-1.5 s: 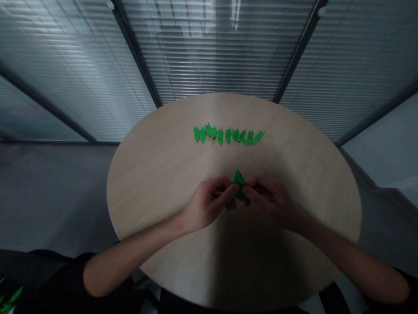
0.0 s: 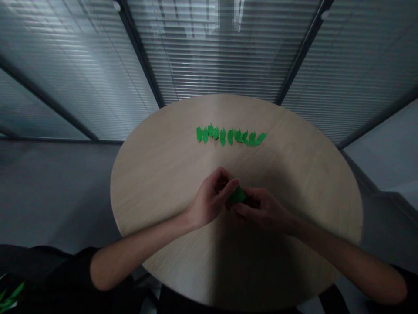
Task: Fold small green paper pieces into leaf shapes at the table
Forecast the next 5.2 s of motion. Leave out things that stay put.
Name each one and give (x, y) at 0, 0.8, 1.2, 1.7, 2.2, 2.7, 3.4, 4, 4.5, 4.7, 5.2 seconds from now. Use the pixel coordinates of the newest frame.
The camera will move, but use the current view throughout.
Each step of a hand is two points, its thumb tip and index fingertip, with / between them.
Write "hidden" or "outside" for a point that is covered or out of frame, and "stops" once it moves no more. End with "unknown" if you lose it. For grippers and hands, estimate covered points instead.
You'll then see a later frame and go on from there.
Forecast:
folded green paper piece: (238, 194) (240, 189) (239, 185) (241, 179) stops
left hand: (239, 180)/(232, 187) (244, 185)/(235, 193) (238, 180)/(234, 183) (237, 187)/(234, 183) (238, 188)/(237, 189) (241, 189)/(235, 186) (240, 189)/(237, 183) (241, 189)/(236, 180) (238, 189)/(238, 187) stops
right hand: (231, 208)/(233, 211) (235, 200)/(233, 209) (237, 193)/(240, 205) (240, 188)/(243, 201) (241, 186)/(239, 195) (245, 185)/(240, 198) (243, 184)/(243, 195) (242, 188)/(248, 197) (245, 187)/(248, 177) (243, 189)/(245, 187) (246, 187)/(246, 188)

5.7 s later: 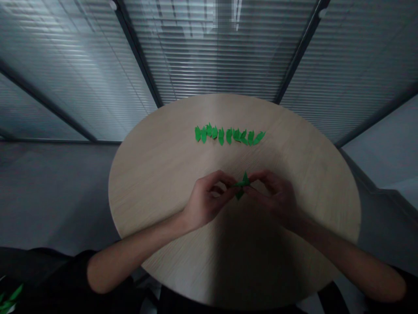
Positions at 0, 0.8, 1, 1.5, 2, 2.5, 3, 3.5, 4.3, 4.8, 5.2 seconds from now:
folded green paper piece: (242, 185) (241, 183) (241, 183) (238, 178) (235, 187) (232, 190) (231, 188) (230, 187) (234, 195) (230, 188) (232, 186)
left hand: (238, 188)/(236, 188) (243, 186)/(235, 191) (243, 187)/(237, 192) (242, 183)/(235, 188) (241, 183)/(235, 191) (244, 188)/(232, 203) (246, 184)/(232, 209) (243, 182)/(230, 207) (246, 187)/(232, 212) (240, 179)/(229, 204) (233, 172)/(224, 192)
right hand: (244, 187)/(246, 184) (241, 185)/(241, 189) (241, 185)/(242, 189) (237, 192)/(237, 196) (235, 197)/(234, 206) (236, 207)/(237, 212) (236, 204)/(243, 216) (236, 204)/(242, 219) (238, 201)/(235, 214) (235, 201)/(241, 214) (236, 197)/(245, 207)

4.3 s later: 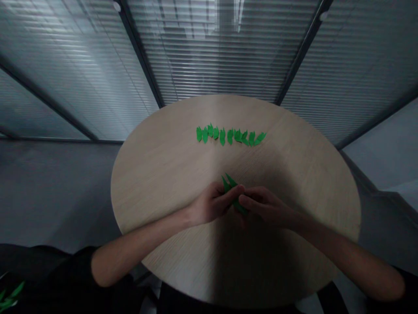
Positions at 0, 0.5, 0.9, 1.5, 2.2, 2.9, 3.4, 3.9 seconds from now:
folded green paper piece: (235, 194) (231, 187) (232, 186) (233, 188) (237, 188) (234, 187) (232, 190) (231, 190)
left hand: (247, 187)/(232, 211) (241, 179)/(230, 204) (234, 172)/(225, 192) (229, 184)/(216, 196) (229, 204)/(239, 199) (230, 215)/(239, 197) (221, 215)/(231, 196) (227, 206)/(228, 198)
right hand: (239, 201)/(236, 214) (236, 201)/(242, 213) (236, 196)/(246, 206) (241, 191)/(251, 201) (246, 192)/(257, 198) (250, 204)/(235, 193) (251, 211)/(236, 191) (248, 201)/(232, 193)

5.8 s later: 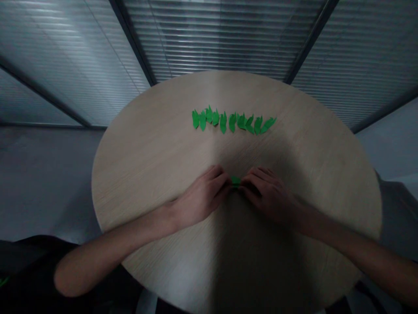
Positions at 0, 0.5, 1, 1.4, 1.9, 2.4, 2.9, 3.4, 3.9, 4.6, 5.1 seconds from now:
left hand: (231, 187)/(233, 191) (229, 187)/(229, 191) (228, 187)/(227, 190) (229, 186)/(227, 190) (228, 186)/(225, 188) (226, 185)/(230, 181) (228, 184)/(230, 179) (227, 183)/(227, 179) (227, 184)/(227, 182) (230, 186)/(233, 177) (230, 189)/(232, 183)
right hand: (240, 188)/(241, 189) (239, 189)/(242, 191) (238, 187)/(244, 191) (239, 187)/(244, 190) (239, 186)/(246, 188) (241, 186)/(243, 179) (241, 186)/(241, 178) (244, 187)/(241, 177) (243, 187)/(239, 177) (241, 189)/(242, 185) (241, 189)/(238, 187)

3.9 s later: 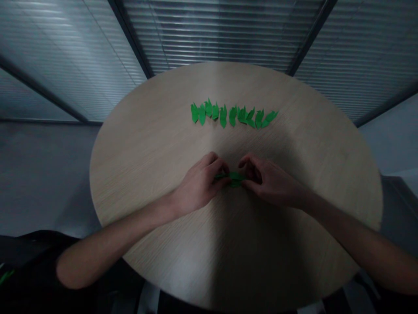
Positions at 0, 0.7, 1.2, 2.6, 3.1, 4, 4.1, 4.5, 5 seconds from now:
left hand: (227, 179)/(227, 176) (231, 181)/(233, 172) (230, 183)/(233, 177) (228, 183)/(230, 183) (228, 180)/(231, 182) (237, 188)/(241, 178) (239, 191)/(242, 179) (237, 187)/(242, 182) (235, 183)/(239, 179)
right hand: (244, 182)/(240, 171) (242, 183)/(243, 180) (242, 184)/(238, 182) (238, 182)/(236, 183) (239, 179)/(238, 180) (242, 181)/(247, 185) (241, 181)/(245, 186) (242, 183)/(251, 190) (245, 174)/(244, 174)

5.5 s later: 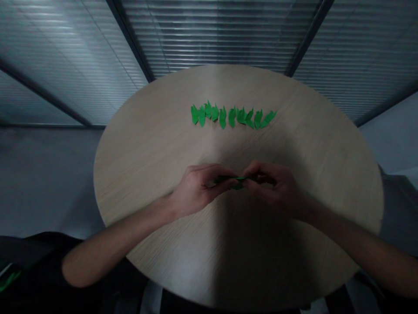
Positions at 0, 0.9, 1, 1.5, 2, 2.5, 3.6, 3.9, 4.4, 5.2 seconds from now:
folded green paper piece: (238, 182) (238, 182) (239, 182) (241, 181) (242, 181) (234, 185) (233, 180) stops
left hand: (236, 183)/(237, 180) (235, 182)/(237, 180) (234, 182)/(236, 180) (228, 179)/(234, 178) (228, 190)/(240, 188) (231, 190)/(232, 185) (230, 184)/(222, 189) (230, 183)/(219, 187) (229, 183)/(215, 187) (229, 182)/(234, 173)
right hand: (242, 182)/(243, 184) (244, 181)/(245, 186) (245, 181)/(245, 185) (246, 175)/(236, 178) (241, 187)/(241, 179) (240, 184)/(237, 187) (238, 184)/(247, 187) (236, 184)/(247, 188) (237, 181)/(251, 184) (241, 182)/(251, 182)

